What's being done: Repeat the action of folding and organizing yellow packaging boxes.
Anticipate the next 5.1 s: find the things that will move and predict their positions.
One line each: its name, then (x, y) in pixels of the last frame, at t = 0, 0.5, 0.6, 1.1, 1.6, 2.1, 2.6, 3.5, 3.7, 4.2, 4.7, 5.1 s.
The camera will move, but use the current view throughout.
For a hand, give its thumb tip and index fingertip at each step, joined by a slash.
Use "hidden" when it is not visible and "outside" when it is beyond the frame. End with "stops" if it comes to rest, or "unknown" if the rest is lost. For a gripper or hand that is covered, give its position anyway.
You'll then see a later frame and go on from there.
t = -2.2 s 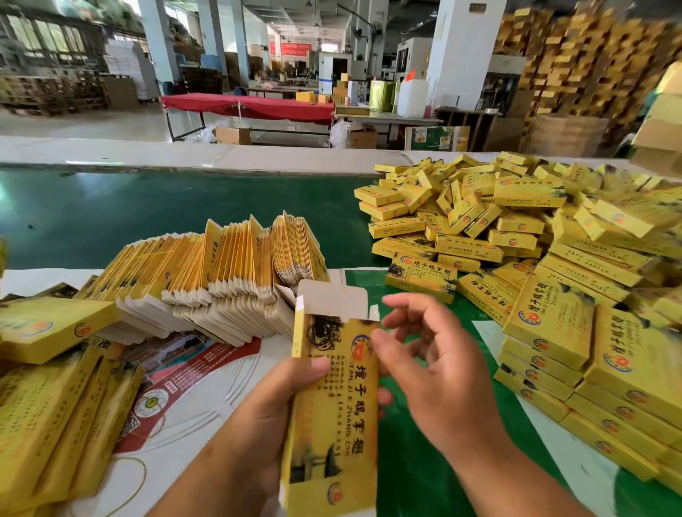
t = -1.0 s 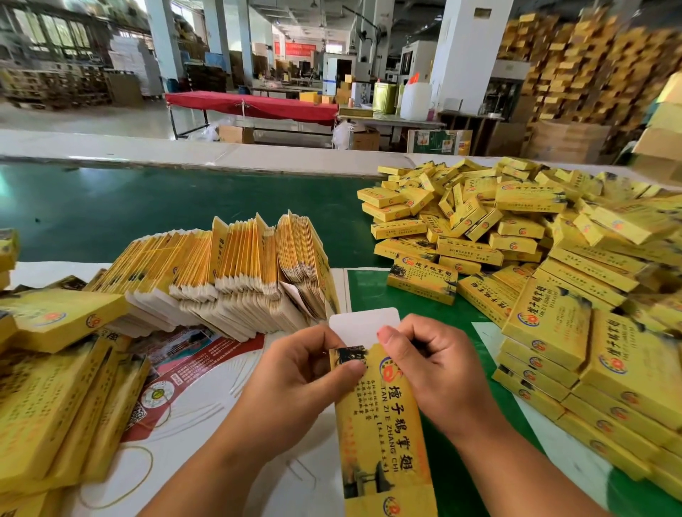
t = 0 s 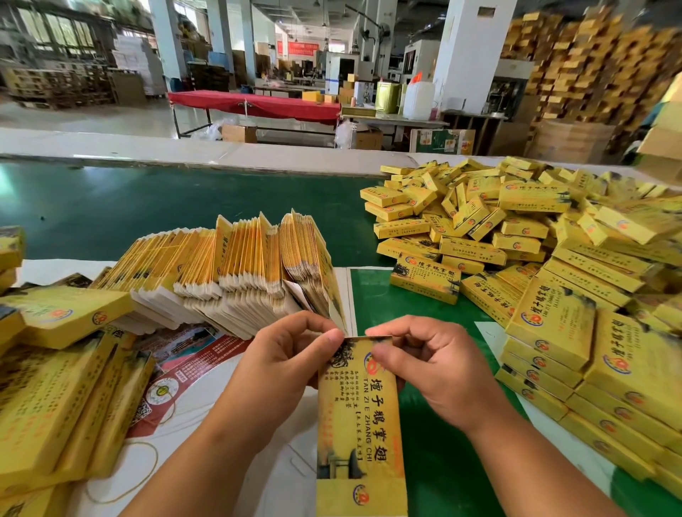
yellow packaging box: (360, 418) (346, 406) (355, 364) (360, 365) (348, 361) (376, 355) (351, 362) (353, 364) (354, 365) (354, 370) (348, 356) (352, 354)
left hand: (341, 337)/(345, 346) (358, 343)/(339, 312) (394, 381)/(346, 316) (388, 406)/(350, 318) (387, 395)/(340, 306) (380, 393)/(378, 323) (352, 354)/(337, 311) (346, 332)/(347, 324) (340, 342)/(325, 271) (338, 334)/(343, 327) (364, 349)/(330, 297) (379, 386)/(344, 306)
right hand: (374, 344)/(365, 335) (372, 337)/(376, 351) (375, 329)/(377, 343) (378, 325)/(378, 344) (366, 343)/(355, 324) (396, 342)/(388, 350) (376, 345)/(388, 318) (380, 337)/(381, 325) (380, 337)/(383, 282) (385, 331)/(377, 324) (373, 330)/(381, 330) (356, 338)/(380, 348)

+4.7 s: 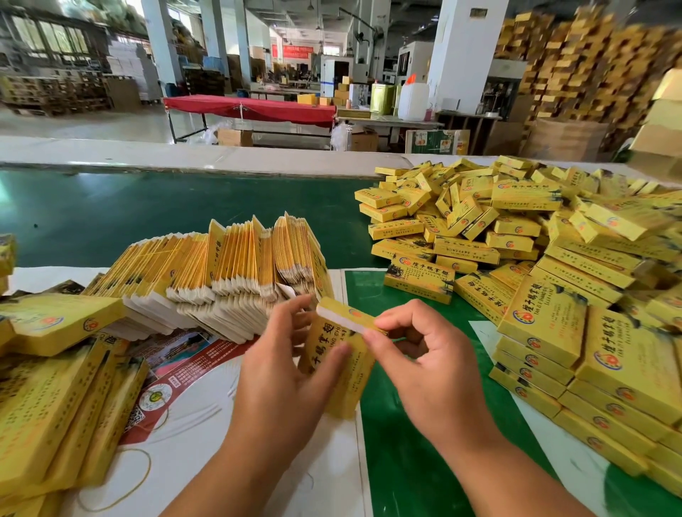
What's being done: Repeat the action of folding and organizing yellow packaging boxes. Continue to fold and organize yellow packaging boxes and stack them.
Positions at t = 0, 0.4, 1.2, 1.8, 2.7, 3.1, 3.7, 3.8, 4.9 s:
yellow packaging box: (340, 357) (344, 356) (328, 350) (363, 365) (647, 361) outside outside outside hidden
yellow packaging box: hidden hidden hidden hidden (327, 277) (327, 277) (327, 277) (327, 277) (377, 256)
left hand: (355, 350)/(321, 299) (371, 387)/(336, 307) (355, 379)/(316, 303) (340, 342)/(360, 323) (354, 361)/(367, 351) (346, 376)/(376, 403) (332, 371)/(347, 368) (337, 356)/(346, 353) (293, 325)/(309, 338)
right hand: (364, 331)/(372, 331) (347, 339)/(371, 348) (347, 349)/(335, 314) (384, 339)/(375, 329) outside outside outside outside (421, 275)/(417, 301)

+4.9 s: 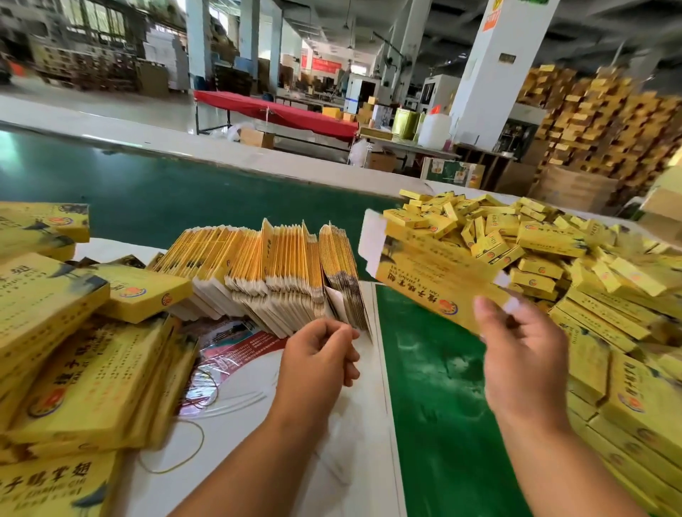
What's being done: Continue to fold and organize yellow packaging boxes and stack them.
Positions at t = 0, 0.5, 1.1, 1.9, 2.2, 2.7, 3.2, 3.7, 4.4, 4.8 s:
yellow packaging box: (437, 275) (367, 390) (400, 386) (403, 398) (411, 384) (403, 395) (403, 397) (407, 375) (413, 392) (416, 401)
left hand: (345, 327)/(360, 341) (360, 313)/(451, 370) (405, 398)/(440, 374) (437, 402)/(431, 364) (462, 439)/(418, 344) (423, 373)/(396, 355) (381, 333)/(400, 355) (446, 387)/(440, 364) (418, 431)/(450, 402) (425, 437)/(453, 403)
right hand: (475, 299)/(473, 321) (432, 365)/(411, 340) (414, 386)/(408, 360) (430, 359)/(421, 343) (411, 379)/(392, 366) (426, 363)/(406, 383) (429, 352)/(415, 392) (444, 352)/(409, 332) (448, 366)/(456, 326) (466, 356)/(452, 353)

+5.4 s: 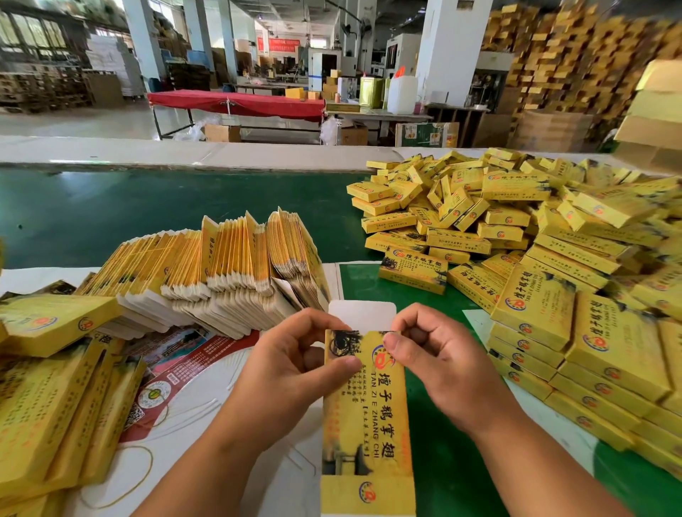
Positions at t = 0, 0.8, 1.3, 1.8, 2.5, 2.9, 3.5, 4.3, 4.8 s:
yellow packaging box: (367, 410) (362, 421) (353, 422) (352, 387) (366, 363) (353, 359) (374, 366) (361, 359) (356, 363)
left hand: (352, 362)/(349, 336) (351, 355)/(344, 342) (349, 343)/(348, 350) (392, 370)/(347, 321) (394, 403)/(351, 313) (386, 391)/(341, 289) (391, 403)/(374, 305) (354, 353)/(339, 319) (362, 347)/(346, 340)
right hand: (384, 339)/(389, 350) (377, 353)/(369, 337) (380, 343)/(367, 349) (372, 339)/(374, 339) (383, 329)/(385, 349) (374, 343)/(362, 323) (410, 320)/(401, 328) (384, 336)/(397, 307) (386, 337)/(375, 326)

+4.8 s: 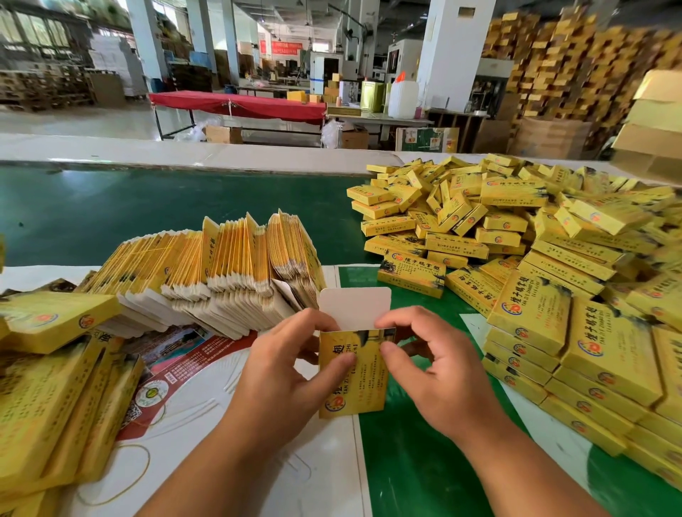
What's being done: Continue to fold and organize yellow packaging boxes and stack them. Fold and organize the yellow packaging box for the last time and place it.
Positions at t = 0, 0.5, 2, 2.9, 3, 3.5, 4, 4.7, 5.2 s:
yellow packaging box: (354, 365) (356, 364) (363, 357) (358, 363) (359, 367) (358, 358) outside outside outside
left hand: (360, 349)/(344, 342) (341, 347)/(334, 286) (391, 399)/(357, 324) (376, 359)/(361, 310) (352, 342)/(359, 313) (326, 331)/(333, 310) (348, 341)/(353, 331) (343, 358)/(359, 376) (344, 341)/(351, 348)
right hand: (383, 340)/(373, 328) (384, 336)/(380, 296) (380, 323)/(385, 338) (375, 334)/(371, 315) (377, 336)/(372, 320) (370, 352)/(379, 312) outside outside (619, 325)/(604, 319)

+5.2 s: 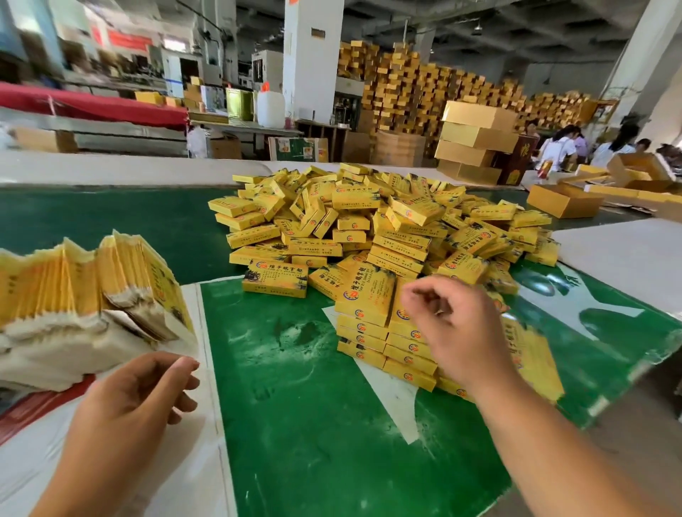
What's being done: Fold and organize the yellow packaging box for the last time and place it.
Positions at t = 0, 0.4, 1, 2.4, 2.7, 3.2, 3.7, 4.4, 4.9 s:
yellow packaging box: (165, 288) (165, 288) (185, 293) (179, 409) (179, 415) (186, 446) (198, 419) (208, 397) (212, 395)
left hand: (186, 361)/(199, 365) (125, 345)/(141, 367) (131, 345)/(140, 369) (187, 415)/(218, 409) (155, 386)/(228, 352) (213, 416)/(230, 393) (197, 392)/(243, 377) (228, 391)/(216, 362) (189, 363)/(203, 354)
right hand: (403, 296)/(398, 293) (159, 330)/(189, 269) (208, 302)/(224, 326) (261, 326)/(209, 303) (214, 368)/(178, 322) (201, 375)/(187, 385) (219, 354)/(213, 363) (213, 359)/(203, 364) (223, 342)/(220, 361)

